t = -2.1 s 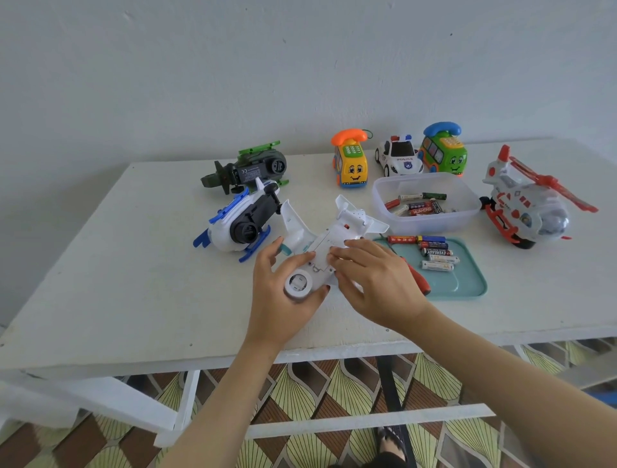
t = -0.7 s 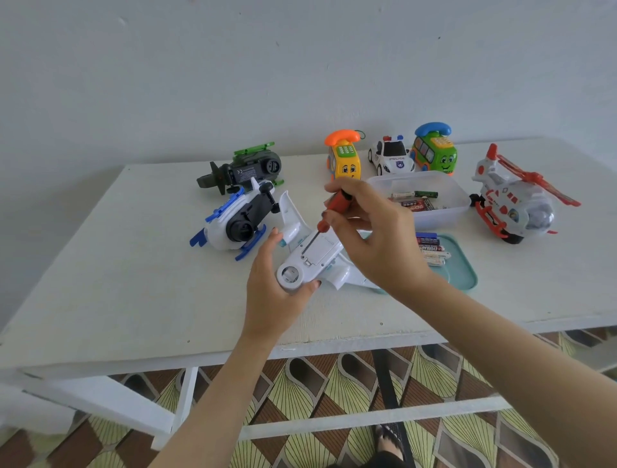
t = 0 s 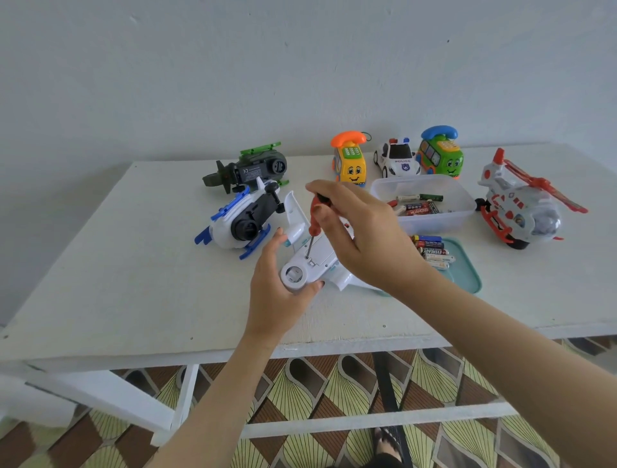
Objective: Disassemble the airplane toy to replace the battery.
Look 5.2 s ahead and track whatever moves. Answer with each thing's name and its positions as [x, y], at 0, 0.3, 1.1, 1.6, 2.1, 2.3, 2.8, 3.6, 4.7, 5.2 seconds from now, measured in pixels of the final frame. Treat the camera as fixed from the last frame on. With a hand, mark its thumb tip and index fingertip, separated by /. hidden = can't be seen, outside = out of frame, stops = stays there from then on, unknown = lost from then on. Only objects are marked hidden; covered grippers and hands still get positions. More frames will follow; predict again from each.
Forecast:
red-handled screwdriver: [316, 217] [314, 219] [315, 213] [314, 221] [311, 219] [316, 222] [317, 220] [309, 210] [308, 211] [303, 214]
right hand: [318, 202]/[311, 187] [311, 194]/[297, 177] [310, 187]/[298, 164] [299, 203]/[293, 175] [306, 197]/[298, 159] [298, 196]/[295, 185] [300, 192]/[298, 172] [311, 178]/[292, 159] [301, 185]/[286, 163] [298, 191]/[283, 180]

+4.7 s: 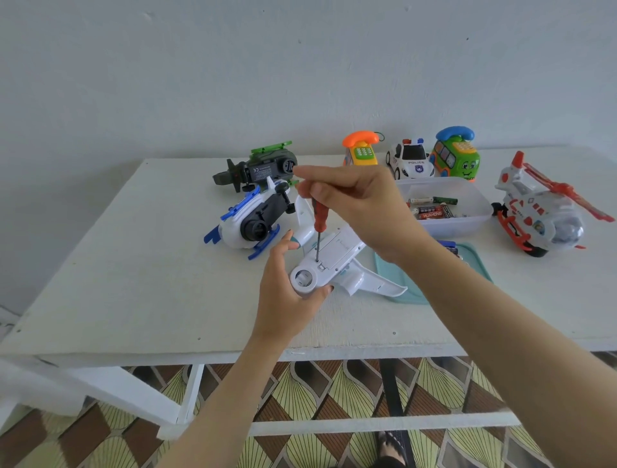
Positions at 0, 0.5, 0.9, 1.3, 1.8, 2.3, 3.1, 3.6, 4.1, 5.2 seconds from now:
right hand: [313, 188]/[298, 165] [310, 194]/[296, 183] [331, 176]/[310, 171] [307, 183]/[304, 192] [297, 192]/[296, 190] [314, 185]/[309, 168] [311, 191]/[303, 172] [317, 188]/[303, 173] [303, 192]/[303, 174] [290, 203]/[292, 184]

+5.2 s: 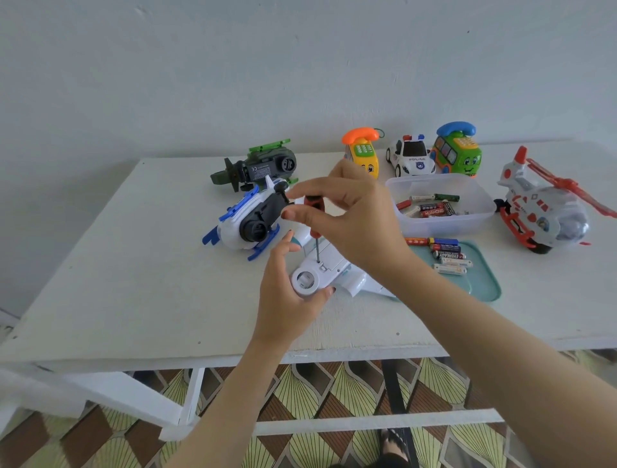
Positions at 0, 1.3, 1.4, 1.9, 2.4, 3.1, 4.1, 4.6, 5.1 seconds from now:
white and light blue toy airplane: [333, 259] [333, 225] [347, 211] [544, 108] outside [564, 141] [542, 156] stops
red-handled screwdriver: [315, 220] [459, 197] [466, 198] outside outside [601, 124] outside [534, 84] [414, 166]
left hand: [330, 287]/[300, 246] [334, 264]/[298, 235] [345, 254]/[307, 228] [545, 159]/[486, 151] outside [496, 107]/[489, 101] [454, 132]/[455, 120] [301, 166]/[278, 141] [262, 230]/[241, 197]
right hand: [290, 204]/[292, 185] [465, 200]/[443, 191] [473, 202]/[455, 194] [552, 158]/[492, 151] outside [571, 146]/[593, 140] outside/[613, 89] [530, 82]/[544, 83] [413, 156]/[417, 146]

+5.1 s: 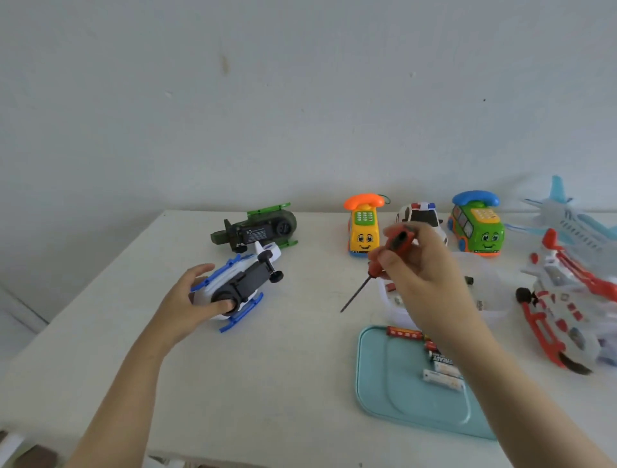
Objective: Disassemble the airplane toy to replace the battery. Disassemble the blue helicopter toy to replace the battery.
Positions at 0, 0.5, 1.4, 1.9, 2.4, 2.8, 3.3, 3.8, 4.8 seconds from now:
red-handled screwdriver: [381, 262] [322, 319] [378, 400] [330, 284] [304, 248] [272, 270] [268, 276] [269, 275] [249, 283]
blue and white toy helicopter: [236, 286] [255, 274] [316, 347] [301, 338] [306, 318] [308, 292] stops
left hand: [233, 304]/[218, 267] [226, 289]/[240, 287] [244, 350]/[260, 292] [248, 362]/[244, 329] [262, 346]/[256, 314] [271, 324]/[263, 306] [274, 325]/[264, 303] stops
right hand: [382, 249]/[383, 241] [294, 278]/[306, 291] [310, 340]/[298, 334] [310, 280]/[315, 292] [310, 240]/[314, 213] [279, 267]/[272, 244] [277, 271]/[271, 249] [277, 270]/[271, 248] [249, 261]/[253, 237]

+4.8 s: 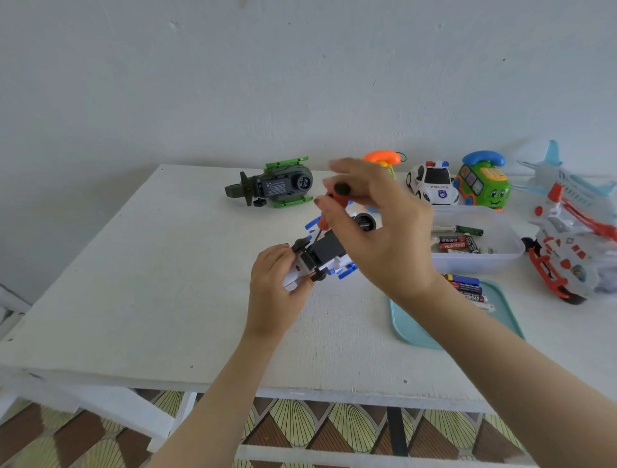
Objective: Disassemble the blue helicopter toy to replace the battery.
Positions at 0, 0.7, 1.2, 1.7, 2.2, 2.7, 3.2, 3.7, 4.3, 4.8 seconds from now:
red-handled screwdriver: [329, 214] [325, 212] [329, 207] [326, 208] [335, 208] [334, 209] [334, 203] [331, 207] stops
right hand: [330, 192]/[334, 168] [311, 179]/[318, 164] [320, 174]/[328, 150] [327, 176]/[332, 153] [350, 179]/[344, 160] [345, 179]/[334, 163] [322, 185]/[332, 166] [321, 176]/[326, 163] [324, 171]/[331, 149] [339, 171]/[328, 155]

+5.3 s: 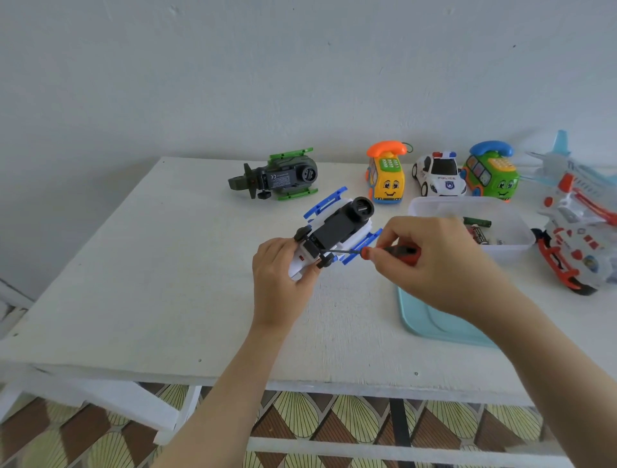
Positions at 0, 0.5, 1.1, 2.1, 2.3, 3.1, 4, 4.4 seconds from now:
red-handled screwdriver: [380, 254] [366, 282] [386, 226] [356, 224] [362, 218] [348, 208] [332, 202] [328, 203]
right hand: [366, 248]/[378, 258] [361, 281]/[380, 297] [383, 225]/[403, 215] [355, 222]/[360, 204] [363, 214]/[370, 198] [357, 180]/[368, 145] [336, 164]/[339, 149] [327, 166]/[334, 147]

